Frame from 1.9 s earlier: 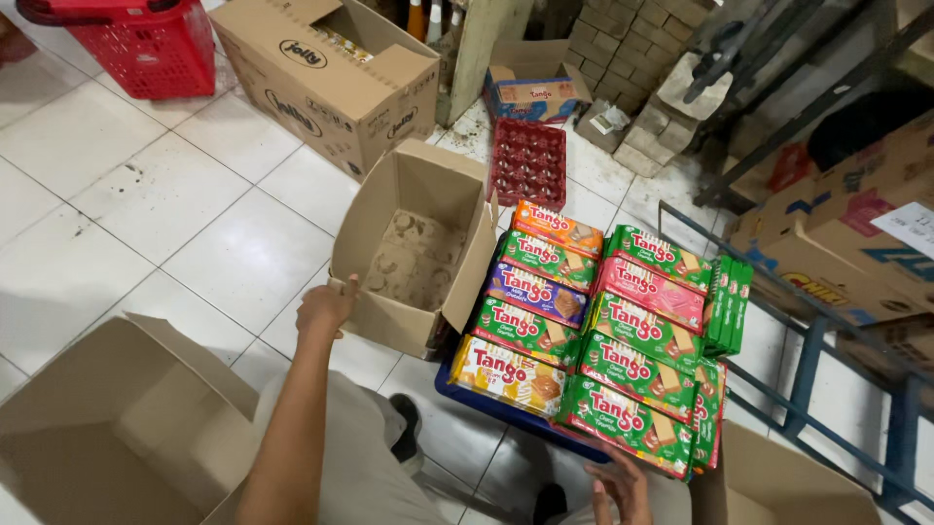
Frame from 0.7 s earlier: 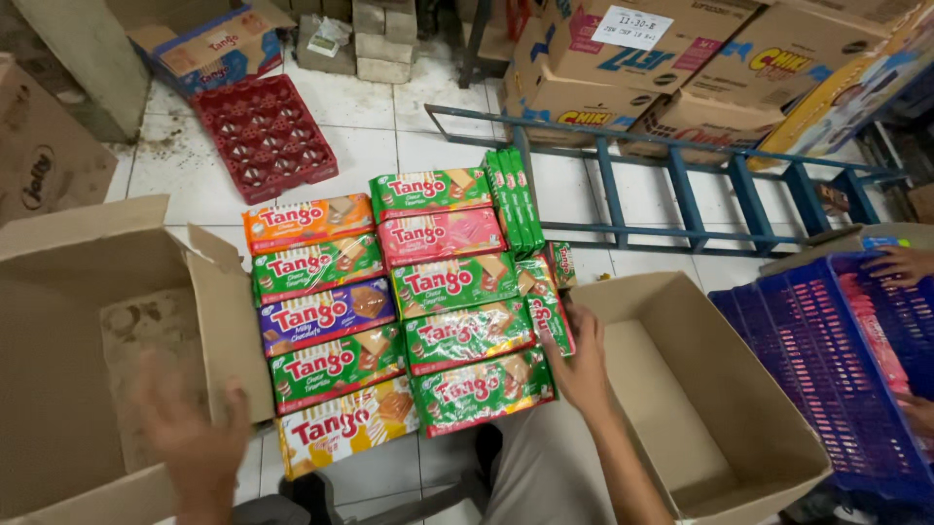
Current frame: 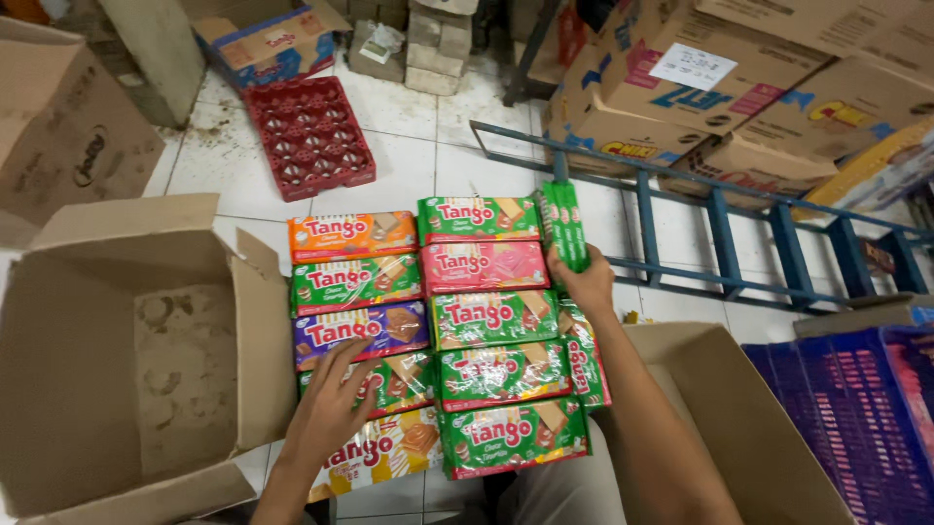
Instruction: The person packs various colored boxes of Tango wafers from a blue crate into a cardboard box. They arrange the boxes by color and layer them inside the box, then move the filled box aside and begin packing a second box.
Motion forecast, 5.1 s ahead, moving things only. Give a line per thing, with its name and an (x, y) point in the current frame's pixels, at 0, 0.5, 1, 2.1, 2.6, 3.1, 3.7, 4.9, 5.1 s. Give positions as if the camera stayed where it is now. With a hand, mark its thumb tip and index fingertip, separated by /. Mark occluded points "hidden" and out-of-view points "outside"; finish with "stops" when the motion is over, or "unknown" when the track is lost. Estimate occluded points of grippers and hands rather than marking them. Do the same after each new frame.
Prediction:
bunch of green Tango wafer packs: (562, 225) (573, 197) (192, 356) (170, 362) (157, 393) stops
bunch of green Tango wafer packs: (515, 436) (515, 436) (515, 436) (515, 436) (515, 436) (506, 438) (456, 457) (201, 354) (217, 360)
left hand: (378, 388)/(382, 368) (313, 386)/(319, 364) (120, 409)/(117, 351) (203, 381)/(150, 355) (226, 385)/(170, 359) (457, 457)/(435, 427) (380, 478)/(346, 422) (228, 379)/(174, 360) (241, 419)/(188, 371)
right hand: (553, 264)/(570, 263) (587, 255)/(590, 240) (239, 400)/(263, 351) (521, 441)/(545, 400) (545, 419)/(588, 374) (548, 448)/(563, 426) (517, 466)/(542, 425) (525, 460)/(517, 424) (531, 449)/(525, 417)

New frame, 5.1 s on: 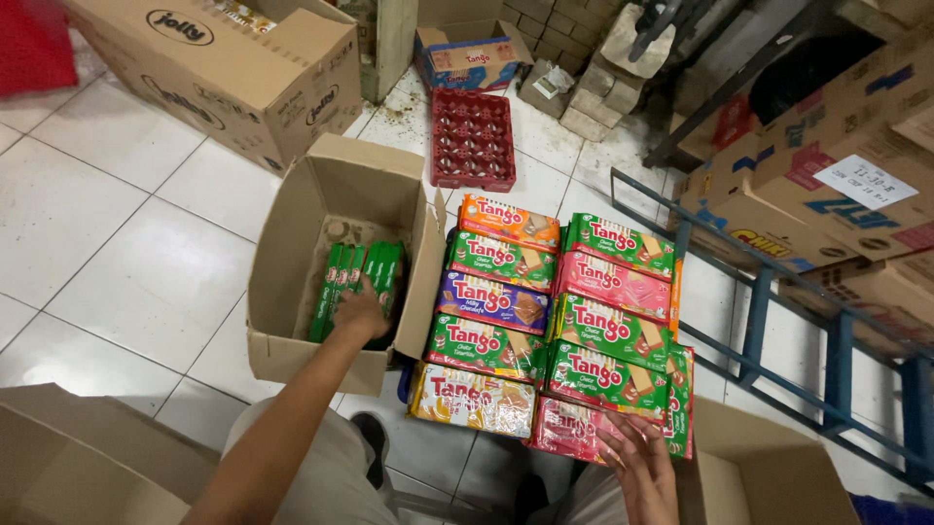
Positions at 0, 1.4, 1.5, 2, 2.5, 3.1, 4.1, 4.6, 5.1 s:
bunch of green Tango wafer packs: (336, 289) (336, 289) (336, 289) (336, 289) (336, 289) (336, 289) (340, 287) (333, 281) (355, 203)
bunch of green Tango wafer packs: (379, 284) (225, 268) stops
bunch of green Tango wafer packs: (609, 379) (593, 385) (562, 382) (345, 284) (287, 199) (311, 208) (231, 207) stops
left hand: (384, 335)/(363, 283) (532, 398)/(524, 330) (523, 412)/(529, 331) (359, 327)/(372, 274) (284, 292)/(241, 272) (264, 312)/(270, 279) (279, 286)/(268, 278) (286, 287)/(267, 281) (263, 309)/(265, 284)
right hand: (632, 453)/(630, 426) (613, 418)/(669, 382) (590, 422)/(647, 353) (421, 335)/(410, 268) (357, 245)/(381, 204) (376, 248)/(386, 212) (332, 297)/(363, 273) (318, 299)/(359, 258) (359, 233)/(353, 192)

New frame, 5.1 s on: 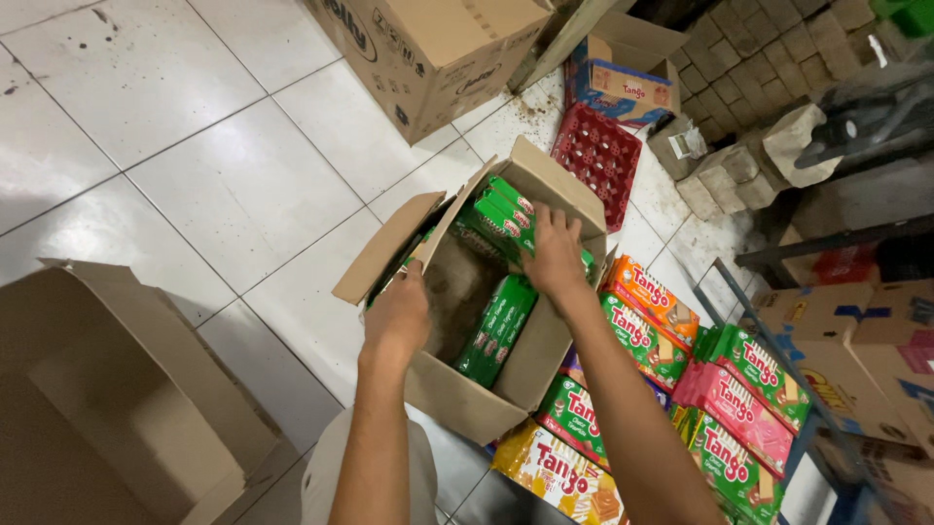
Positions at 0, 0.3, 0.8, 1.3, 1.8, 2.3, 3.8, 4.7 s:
bunch of green Tango wafer packs: (525, 226) (522, 219) (526, 221) (544, 239) stops
bunch of green Tango wafer packs: (496, 330) (496, 330) (496, 330) (504, 331) (493, 309) (475, 281) (491, 282) (524, 247)
left hand: (413, 316)/(416, 284) (411, 312)/(420, 285) (415, 314)/(422, 282) (427, 308)/(422, 276) (424, 307)/(419, 276) (422, 308)/(418, 272) (464, 298)/(448, 229) (516, 302)/(469, 236)
right hand: (523, 264)/(537, 218) (522, 254)/(528, 208) (514, 262)/(524, 215) (480, 318)/(526, 297) (477, 318)/(520, 297) (483, 303)/(492, 266) (505, 318)/(505, 266) (534, 288)/(562, 229)

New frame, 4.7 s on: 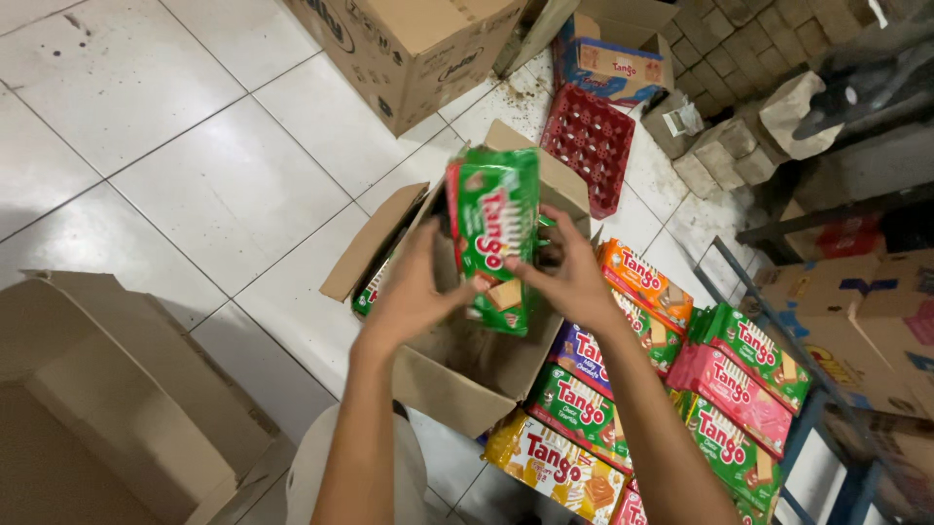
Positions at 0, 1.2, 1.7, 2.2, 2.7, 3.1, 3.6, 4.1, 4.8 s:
bunch of green Tango wafer packs: (495, 236) (475, 252) (491, 272) stops
bunch of green Tango wafer packs: (730, 449) (730, 449) (746, 466) (736, 466) (750, 485) (746, 474) (663, 393) (494, 345) (483, 248)
left hand: (489, 293)/(441, 228) (425, 293)/(398, 250) (541, 319)/(543, 283) (638, 452)/(652, 427) (675, 493)/(665, 433) (707, 457)/(674, 430) (629, 371)/(575, 312) (434, 288)/(478, 274) (419, 300)/(388, 276)
right hand: (510, 278)/(536, 215) (472, 300)/(484, 259) (775, 518)/outside (765, 512)/outside outside outside/(799, 523) (703, 467)/(677, 428) (557, 407)/(549, 386) (481, 286)/(503, 237)

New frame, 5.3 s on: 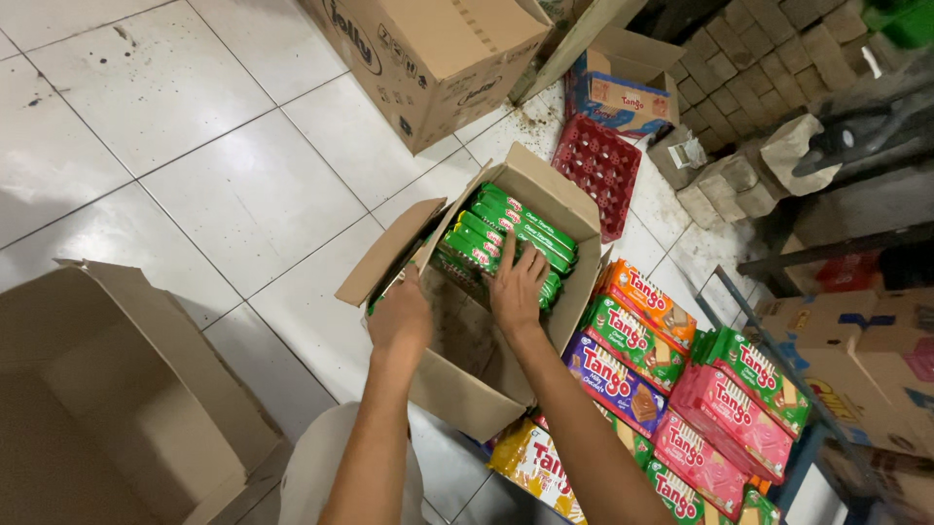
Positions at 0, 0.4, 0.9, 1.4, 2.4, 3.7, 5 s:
bunch of pink Tango wafer packs: (734, 421) (734, 421) (734, 421) (734, 421) (763, 441) (553, 376) (455, 293)
left hand: (408, 309)/(415, 285) (412, 311)/(414, 284) (431, 304)/(414, 275) (480, 295)/(449, 250) (608, 348)/(608, 325) (513, 349)/(523, 289) (406, 317)/(407, 298)
right hand: (487, 285)/(513, 244) (487, 281)/(512, 237) (538, 313)/(574, 262) (767, 507)/(800, 511) (789, 489)/(804, 506) (644, 435)/(629, 387) (471, 310)/(477, 299)

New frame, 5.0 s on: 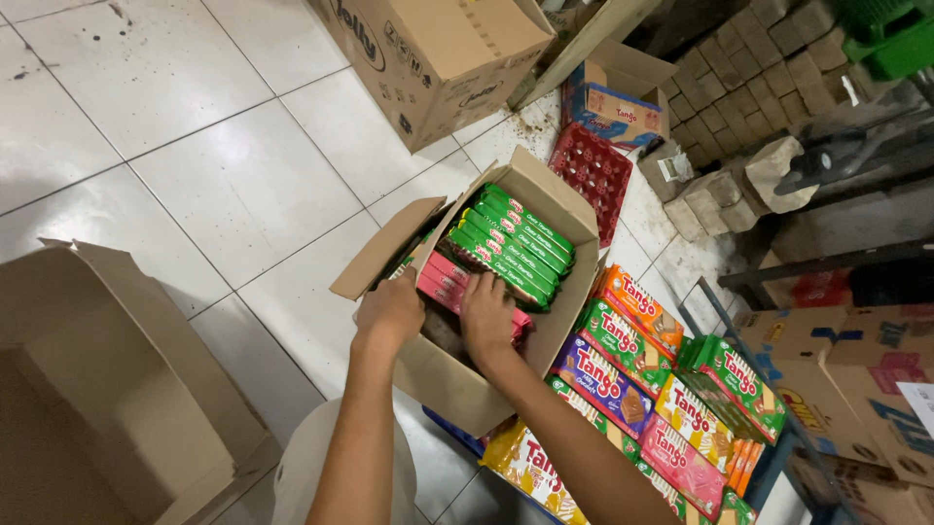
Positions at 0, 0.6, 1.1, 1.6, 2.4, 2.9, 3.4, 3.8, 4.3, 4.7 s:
bunch of pink Tango wafer packs: (460, 289) (457, 289) (483, 306) stops
bunch of green Tango wafer packs: (734, 385) (734, 385) (734, 385) (734, 385) (729, 388) (719, 366) (543, 323) (505, 291) (490, 285) (494, 283)
left hand: (415, 309)/(414, 290) (418, 310)/(416, 294) (451, 293)/(432, 247) (548, 308)/(551, 276) (607, 387)/(615, 355) (654, 419)/(650, 351) (520, 332)/(514, 294) (444, 255)/(417, 239) (416, 306)/(426, 266) (445, 298)/(426, 262)
right hand: (474, 306)/(481, 296) (486, 301)/(484, 302) (534, 361)/(547, 342) (713, 463)/(752, 457) (713, 425)/(744, 392) (683, 421)/(757, 386) (584, 350)/(594, 297) (511, 327)/(543, 273) (474, 314)/(494, 274) (465, 320)/(498, 267)

